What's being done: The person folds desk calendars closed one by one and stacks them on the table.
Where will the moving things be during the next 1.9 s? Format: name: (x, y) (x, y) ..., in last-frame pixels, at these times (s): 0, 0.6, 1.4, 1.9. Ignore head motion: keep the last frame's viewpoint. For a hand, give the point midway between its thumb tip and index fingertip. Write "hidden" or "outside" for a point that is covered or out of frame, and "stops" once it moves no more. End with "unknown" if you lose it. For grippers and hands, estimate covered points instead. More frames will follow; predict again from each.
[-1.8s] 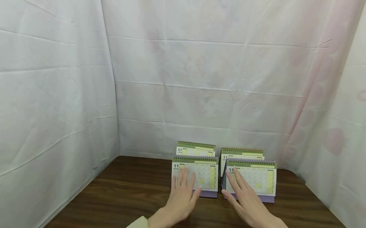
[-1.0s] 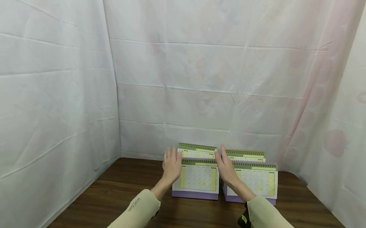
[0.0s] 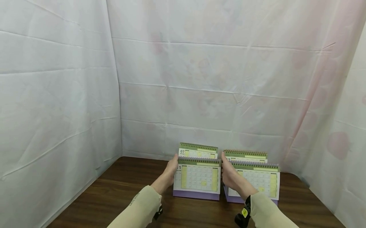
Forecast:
left hand: (178, 159) (178, 158) (177, 152) (178, 145)
right hand: (224, 156) (220, 160) (220, 153) (224, 146)

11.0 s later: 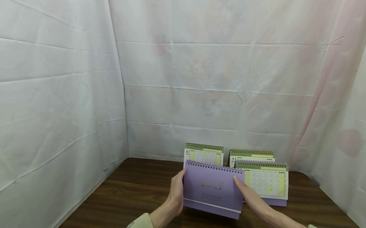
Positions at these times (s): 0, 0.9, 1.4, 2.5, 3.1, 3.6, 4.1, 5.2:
purple desk calendar: (213, 190) (216, 192) (218, 198) (217, 211) (217, 215) stops
left hand: (188, 170) (192, 172) (193, 181) (193, 203) stops
right hand: (234, 180) (238, 183) (239, 191) (238, 210) (239, 215) (239, 217) (241, 212) (220, 213)

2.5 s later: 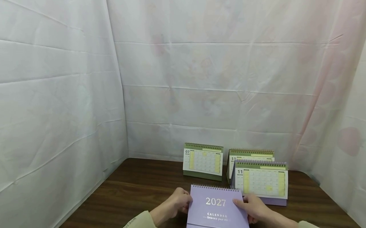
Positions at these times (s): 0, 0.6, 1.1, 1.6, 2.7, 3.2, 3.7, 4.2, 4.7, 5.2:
right hand: (237, 209) (239, 215) (239, 217) (240, 212) (219, 213) (220, 214) stops

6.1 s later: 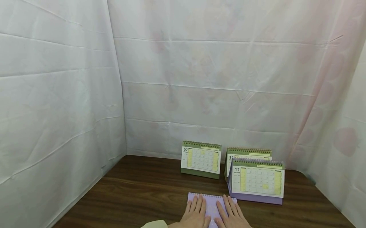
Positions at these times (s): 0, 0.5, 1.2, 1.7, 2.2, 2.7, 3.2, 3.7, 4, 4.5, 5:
purple desk calendar: (212, 213) (212, 214) (214, 217) (214, 217) (213, 216) (210, 214) (204, 211) (199, 209) (197, 208) (192, 207) (188, 207)
left hand: (207, 210) (201, 208) (190, 202) (190, 201) (190, 200) (187, 198) (182, 195) (177, 193) (174, 192) (170, 190) (166, 189)
right hand: (216, 214) (222, 210) (238, 211) (235, 210) unknown

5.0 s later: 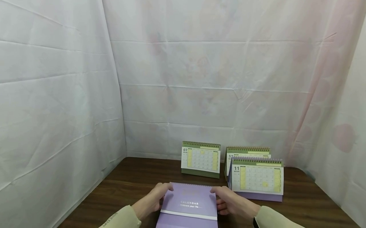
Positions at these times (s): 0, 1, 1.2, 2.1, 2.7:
purple desk calendar: (189, 207) (181, 205) (179, 205) (169, 203) (163, 202)
left hand: (167, 190) (160, 189) (159, 189) (151, 186) (146, 185)
right hand: (213, 197) (205, 196) (203, 195) (195, 193) (189, 193)

